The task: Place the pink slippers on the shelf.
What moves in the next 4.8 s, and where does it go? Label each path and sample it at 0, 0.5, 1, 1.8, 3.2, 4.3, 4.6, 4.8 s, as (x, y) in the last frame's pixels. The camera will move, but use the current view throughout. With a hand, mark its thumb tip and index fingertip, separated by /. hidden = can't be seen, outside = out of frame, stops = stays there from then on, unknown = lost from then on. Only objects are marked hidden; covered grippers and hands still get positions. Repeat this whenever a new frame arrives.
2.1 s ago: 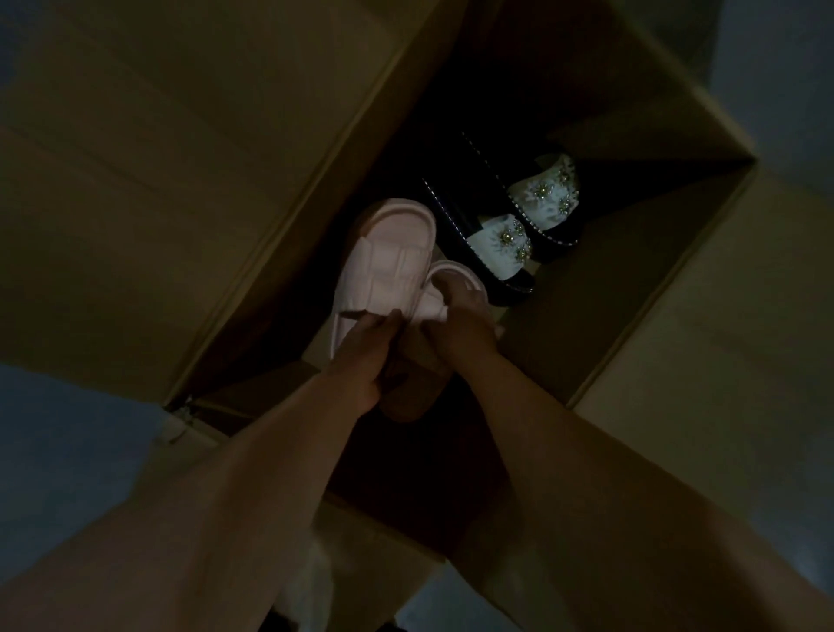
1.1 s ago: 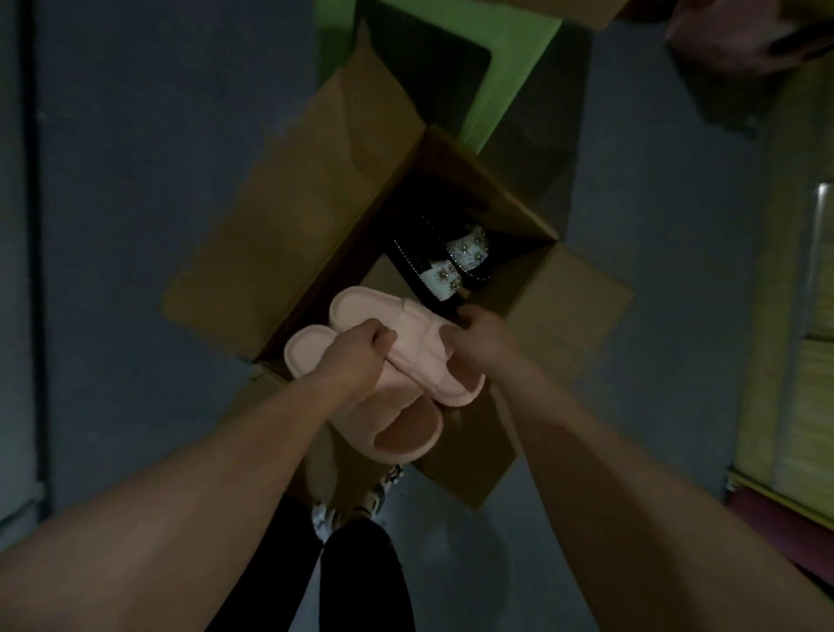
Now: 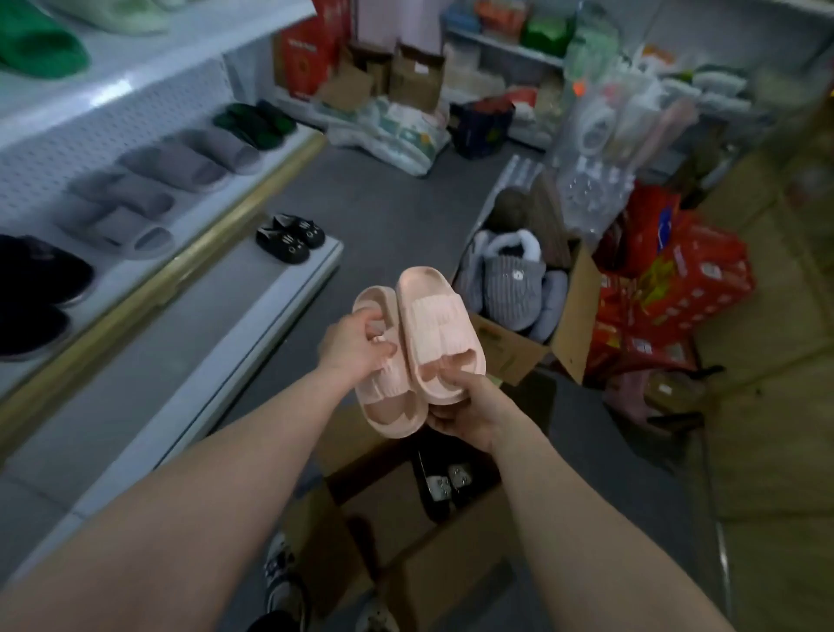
pink slide slipper: (387, 367) (262, 277) outside outside outside outside outside hidden
pink slide slipper: (440, 332) (291, 216) outside outside outside outside outside hidden
left hand: (395, 350)/(383, 315) (237, 258)/(218, 265) outside outside outside (134, 265)/(131, 224) (303, 326)/(298, 293) (387, 358)/(380, 331)
right hand: (433, 376)/(434, 373) (320, 279)/(301, 274) outside outside outside (240, 285)/(231, 252) (375, 345)/(367, 312) (449, 382)/(437, 355)

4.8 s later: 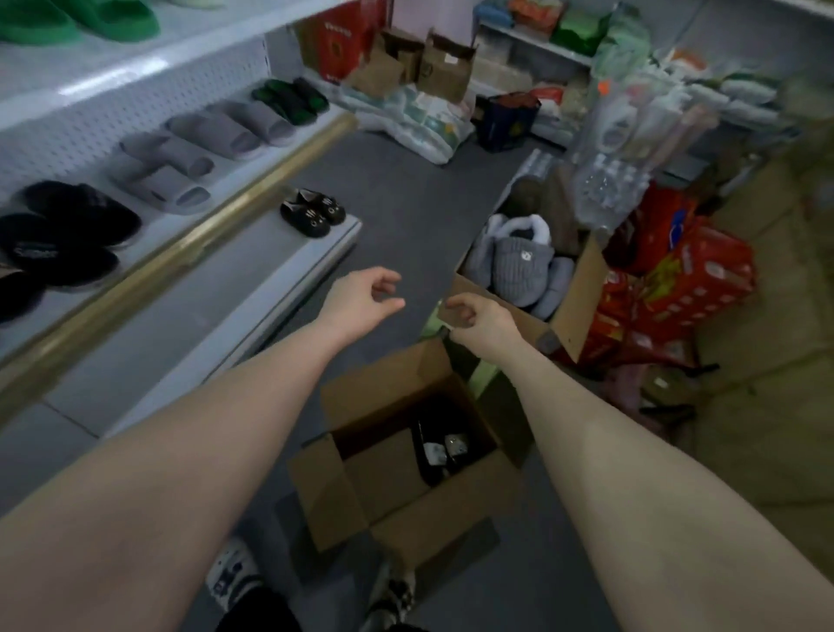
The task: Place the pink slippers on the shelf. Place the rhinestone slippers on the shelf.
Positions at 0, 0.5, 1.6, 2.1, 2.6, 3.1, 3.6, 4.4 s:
black slipper with white rhinestone strap: (433, 448) (433, 448) (433, 448) (418, 453) (390, 453) (375, 424) (358, 382) (21, 314)
black slipper with white rhinestone strap: (455, 440) (455, 440) (455, 440) (443, 441) (423, 446) (432, 416) (423, 353) (133, 235)
left hand: (403, 303)/(398, 281) (434, 372)/(428, 356) (436, 458)/(424, 433) (428, 458)/(420, 459) (390, 446)/(390, 453) (386, 418)/(373, 411) (369, 381)/(316, 385) (44, 339)/outside
right hand: (455, 330)/(446, 308) (486, 408)/(473, 389) (457, 446)/(460, 427) (440, 454)/(443, 447) (419, 428)/(423, 443) (422, 422)/(434, 418) (423, 372)/(422, 348) (130, 279)/(160, 207)

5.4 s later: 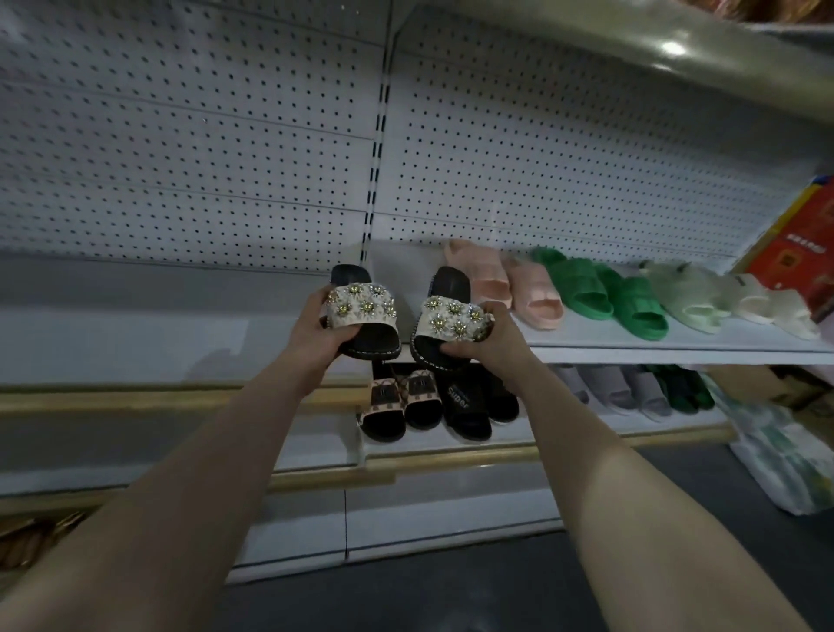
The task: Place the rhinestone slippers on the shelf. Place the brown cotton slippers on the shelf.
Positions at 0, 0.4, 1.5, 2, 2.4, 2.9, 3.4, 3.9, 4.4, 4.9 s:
black slipper with white rhinestone strap: (361, 310) (361, 287) (381, 287) (381, 289) (391, 294) (395, 292) (387, 298) (387, 298) hidden hidden
black slipper with white rhinestone strap: (448, 319) (429, 285) (420, 273) (422, 275) (424, 275) (425, 275) (425, 275) (425, 275) hidden hidden
left hand: (358, 334)/(340, 292) (359, 307)/(347, 267) (380, 302)/(362, 267) (377, 310)/(362, 270) (388, 314)/(373, 275) (392, 284)/(380, 251) (490, 279)/(502, 269) (681, 382)/(695, 366) outside outside
right hand: (440, 354)/(473, 314) (431, 314)/(449, 275) (439, 282)/(438, 259) (444, 289)/(446, 269) unknown

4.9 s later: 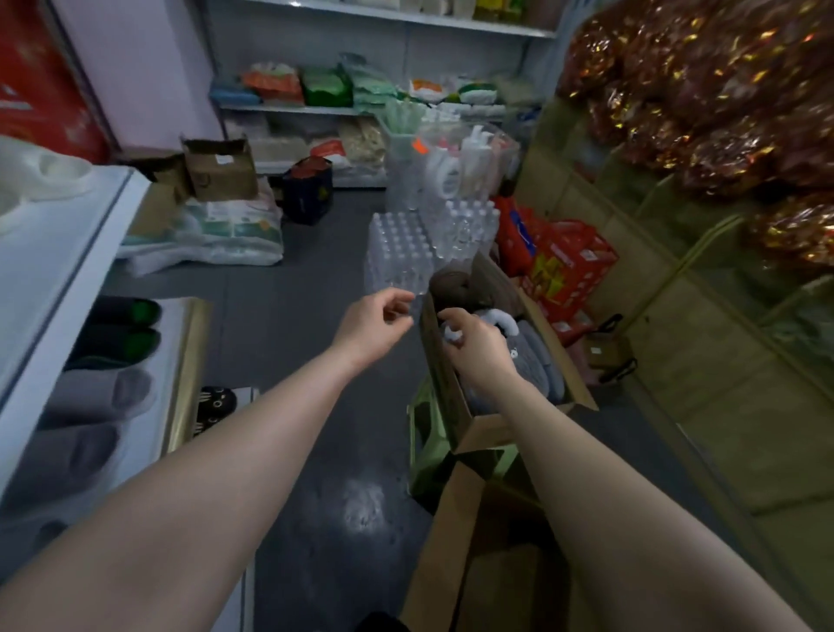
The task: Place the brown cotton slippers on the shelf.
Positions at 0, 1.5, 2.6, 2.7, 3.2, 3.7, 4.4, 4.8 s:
brown fleece-lined cotton slipper: (493, 284) (493, 267) (434, 274) (430, 277) (441, 272) (487, 257) (491, 316) (489, 315)
brown fleece-lined cotton slipper: (453, 288) (453, 288) (471, 281) (466, 284) (480, 278) (548, 231) (532, 273) (516, 274)
left hand: (410, 321)/(414, 301) (476, 271)/(478, 252) (431, 251)/(425, 248) (427, 255)/(419, 252) (433, 260)/(428, 255) (463, 247)/(476, 236) (481, 281)/(481, 285) (496, 288)/(481, 268)
right hand: (454, 345)/(443, 312) (497, 275)/(507, 256) (487, 273)/(482, 261) (474, 278)/(467, 263) (484, 270)/(480, 261) (560, 207)/(570, 213) (557, 281)/(576, 278) (541, 281)/(557, 275)

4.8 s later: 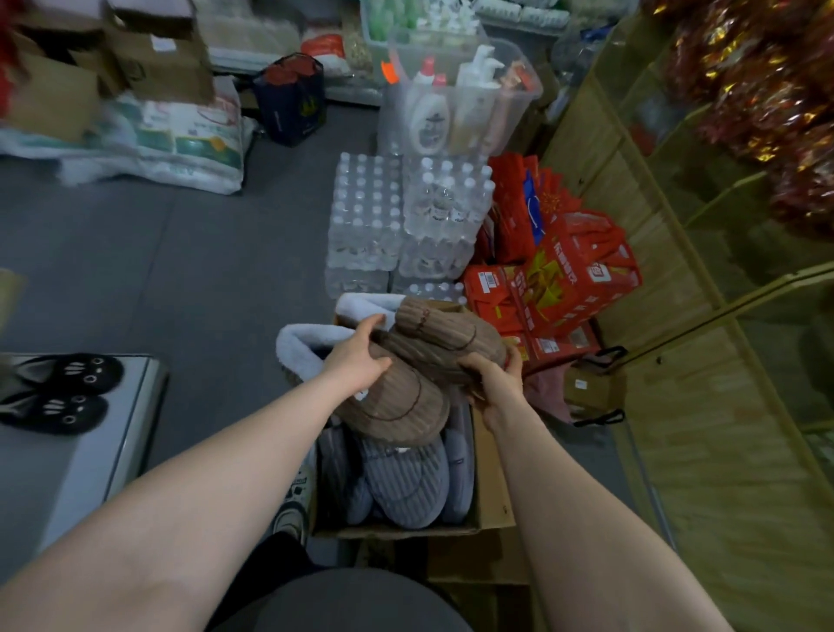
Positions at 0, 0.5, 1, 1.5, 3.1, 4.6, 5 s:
brown fleece-lined cotton slipper: (375, 388) (376, 398) (376, 397) (366, 391) (9, 599) (8, 537) (7, 540)
brown fleece-lined cotton slipper: (430, 335) (428, 350) (419, 354) (431, 359) (88, 517) (14, 486) (25, 479)
left hand: (388, 356)/(380, 313) (376, 366)/(388, 326) (387, 378)/(317, 343) (386, 416)/(345, 405) (24, 618)/(5, 612) (34, 540)/(21, 555) (46, 549)/(31, 566)
right hand: (460, 359)/(501, 341) (454, 412)/(484, 372) (439, 361)/(455, 363) (450, 388)/(455, 380) (105, 532)/(135, 499) (67, 505)/(59, 475) (72, 491)/(75, 463)

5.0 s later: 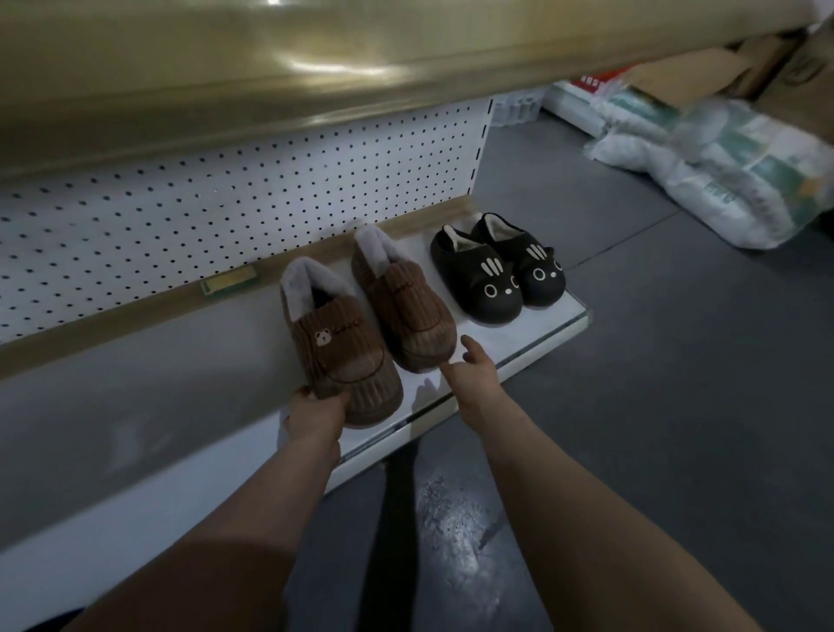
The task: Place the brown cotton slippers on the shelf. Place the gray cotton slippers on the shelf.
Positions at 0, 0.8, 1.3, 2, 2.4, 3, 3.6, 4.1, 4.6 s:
left hand: (351, 393)/(319, 392) outside/(718, 237) unknown
right hand: (438, 363)/(462, 338) outside unknown

